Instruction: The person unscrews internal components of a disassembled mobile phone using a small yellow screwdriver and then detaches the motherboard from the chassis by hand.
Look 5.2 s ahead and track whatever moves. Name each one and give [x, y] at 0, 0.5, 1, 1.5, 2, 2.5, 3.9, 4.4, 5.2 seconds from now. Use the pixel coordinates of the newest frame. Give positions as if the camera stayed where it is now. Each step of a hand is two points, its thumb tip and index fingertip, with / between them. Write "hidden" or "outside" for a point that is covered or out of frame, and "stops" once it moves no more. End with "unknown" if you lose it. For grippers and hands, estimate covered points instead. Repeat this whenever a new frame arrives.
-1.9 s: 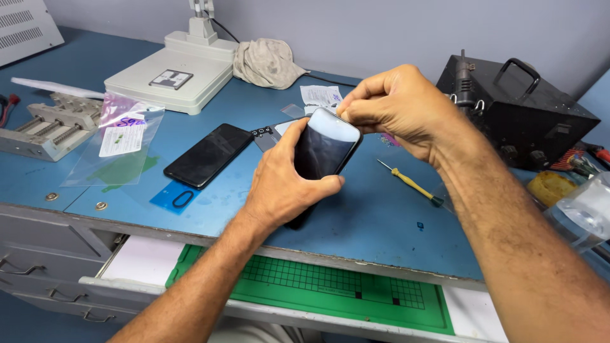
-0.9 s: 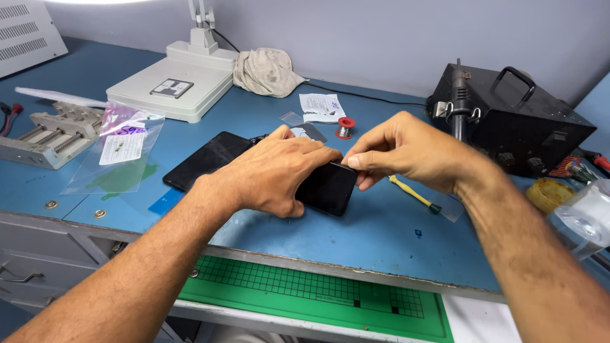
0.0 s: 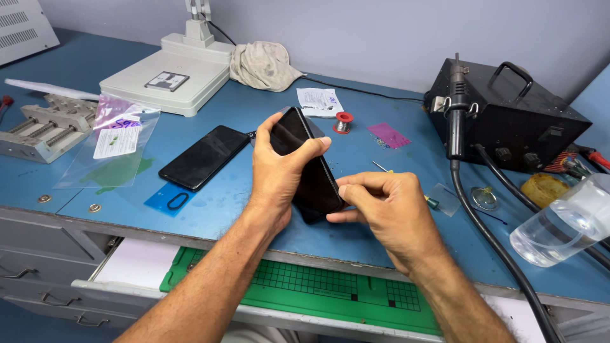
smartphone body with black screen: [307, 167] [308, 166] [307, 164] [287, 153] [293, 168] [297, 169] [277, 170] [265, 180] [309, 201]
black plastic phone midframe: hidden hidden hidden hidden hidden hidden [284, 170] [349, 150] [387, 168]
left hand: [323, 144]/[285, 115] [325, 145]/[290, 114] [326, 142]/[276, 112] [302, 127]/[247, 96] [292, 131]/[266, 123] [307, 143]/[275, 119] [250, 131]/[253, 112] [210, 133]/[251, 115] [308, 131]/[338, 144]
right hand: [343, 184]/[331, 186] [344, 187]/[337, 195] [349, 193]/[349, 193] [372, 180]/[369, 188] [334, 179]/[324, 171] [333, 185]/[328, 188] [291, 192]/[311, 174] [336, 181]/[391, 153] [326, 189]/[322, 188]

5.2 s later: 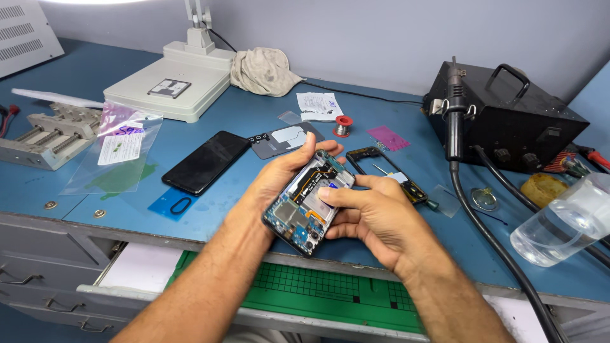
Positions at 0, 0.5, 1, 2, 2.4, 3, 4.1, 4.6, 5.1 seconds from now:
smartphone body with black screen: [309, 202] [358, 186] [336, 182] [326, 171] [333, 187] [338, 194] stops
left hand: [307, 133]/[337, 146] [321, 205]/[314, 161] [323, 196]/[292, 145] [318, 173]/[317, 142] [326, 177]/[333, 160] [330, 177]/[344, 163] [331, 177]/[345, 166] [334, 182]/[347, 172] [328, 176]/[343, 168]
right hand: [326, 189]/[322, 189] [365, 189]/[364, 181] [403, 191]/[382, 176] [375, 194]/[360, 185] [347, 156]/[349, 157] [349, 165]/[348, 160] [347, 168]/[346, 161] [343, 169]/[352, 170] [364, 158]/[373, 141]

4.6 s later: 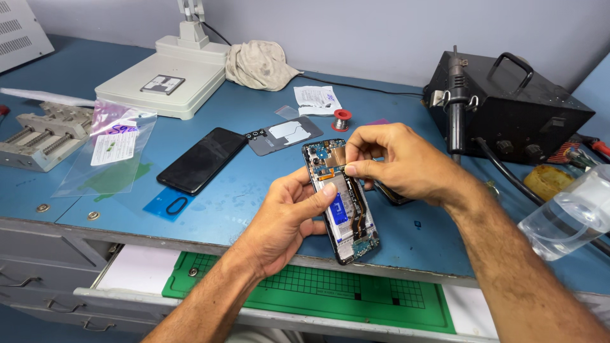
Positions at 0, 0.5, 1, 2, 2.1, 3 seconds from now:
smartphone body with black screen: [340, 200] [340, 198] [344, 202] [344, 199] [346, 199] [353, 192]
left hand: [333, 185]/[346, 173] [327, 178]/[343, 170] [331, 184]/[343, 169] [327, 183]/[344, 164] [327, 178]/[345, 164] [326, 175]/[346, 153]
right hand: [343, 170]/[352, 171] [365, 160]/[373, 142] [355, 180]/[339, 161] [359, 182]/[345, 152] [361, 179]/[350, 145] [366, 178]/[363, 149]

